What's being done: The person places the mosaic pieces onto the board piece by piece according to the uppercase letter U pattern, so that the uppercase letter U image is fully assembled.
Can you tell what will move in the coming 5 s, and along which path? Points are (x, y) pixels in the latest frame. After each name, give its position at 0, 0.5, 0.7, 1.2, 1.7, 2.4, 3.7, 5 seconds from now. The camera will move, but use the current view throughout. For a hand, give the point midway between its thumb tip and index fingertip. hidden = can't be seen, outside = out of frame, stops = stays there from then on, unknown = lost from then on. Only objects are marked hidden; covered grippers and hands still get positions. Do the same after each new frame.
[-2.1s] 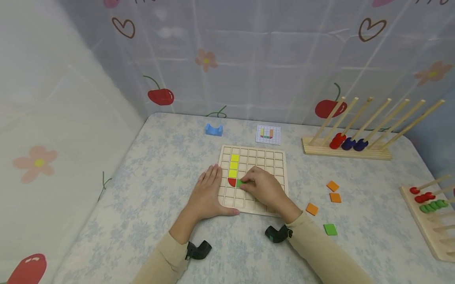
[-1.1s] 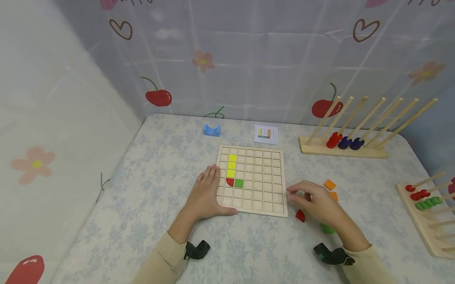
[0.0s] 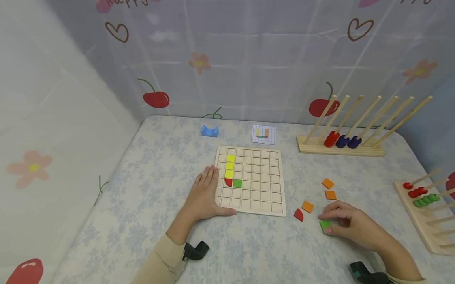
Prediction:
green square tile: (326, 226) (327, 219) (327, 213) (307, 201) (280, 195) (253, 184) (247, 184) (247, 184)
right hand: (323, 224) (324, 220) (323, 214) (304, 202) (278, 195) (251, 183) (246, 186) (290, 198)

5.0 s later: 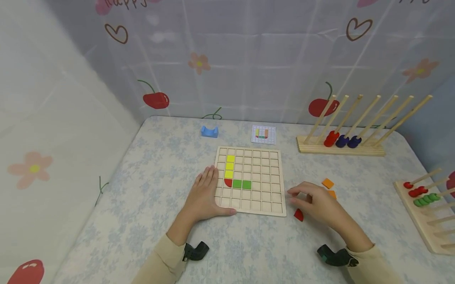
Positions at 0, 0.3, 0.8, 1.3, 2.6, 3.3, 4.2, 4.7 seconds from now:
red quarter-circle tile: (299, 215) (299, 215) (298, 214) (297, 213) (278, 187) (259, 183) stops
right hand: (290, 198) (296, 203) (298, 215) (297, 214) (277, 189) (257, 185) (254, 187) (260, 188)

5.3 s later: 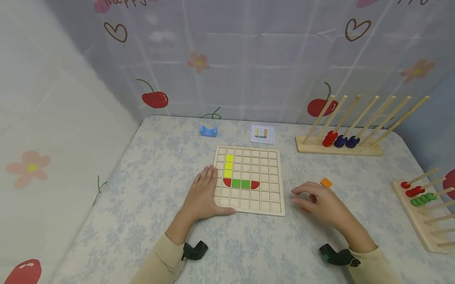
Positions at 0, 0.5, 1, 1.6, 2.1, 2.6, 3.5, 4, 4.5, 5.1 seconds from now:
orange square tile: (305, 209) (305, 206) (306, 206) (306, 205) (301, 202) (290, 193) (259, 174) (255, 173) stops
right hand: (294, 198) (304, 205) (305, 208) (305, 205) (300, 202) (290, 192) (260, 170) (255, 171) (254, 175) (254, 177)

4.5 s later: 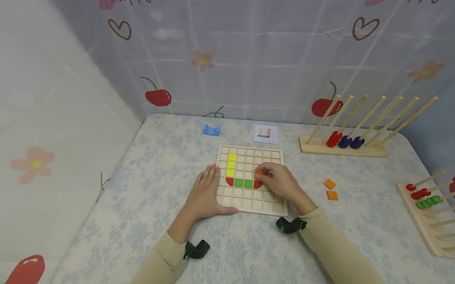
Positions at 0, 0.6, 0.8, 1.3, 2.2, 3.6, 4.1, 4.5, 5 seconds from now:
orange square tile: (330, 184) (330, 184) (330, 184) (329, 184) (329, 183) (307, 173) (274, 167) (260, 167) (259, 167)
right hand: (257, 175) (257, 176) (260, 175) (295, 174) (332, 182) (308, 172) (275, 166) (261, 166) (259, 167)

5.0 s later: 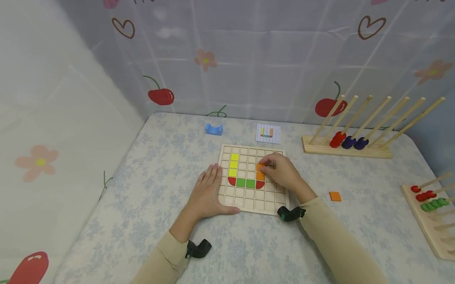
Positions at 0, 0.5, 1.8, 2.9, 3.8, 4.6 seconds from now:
orange square tile: (335, 196) (335, 196) (334, 196) (329, 187) (272, 158) (262, 159)
right hand: (261, 167) (267, 170) (333, 195) (326, 187) (271, 158) (260, 159)

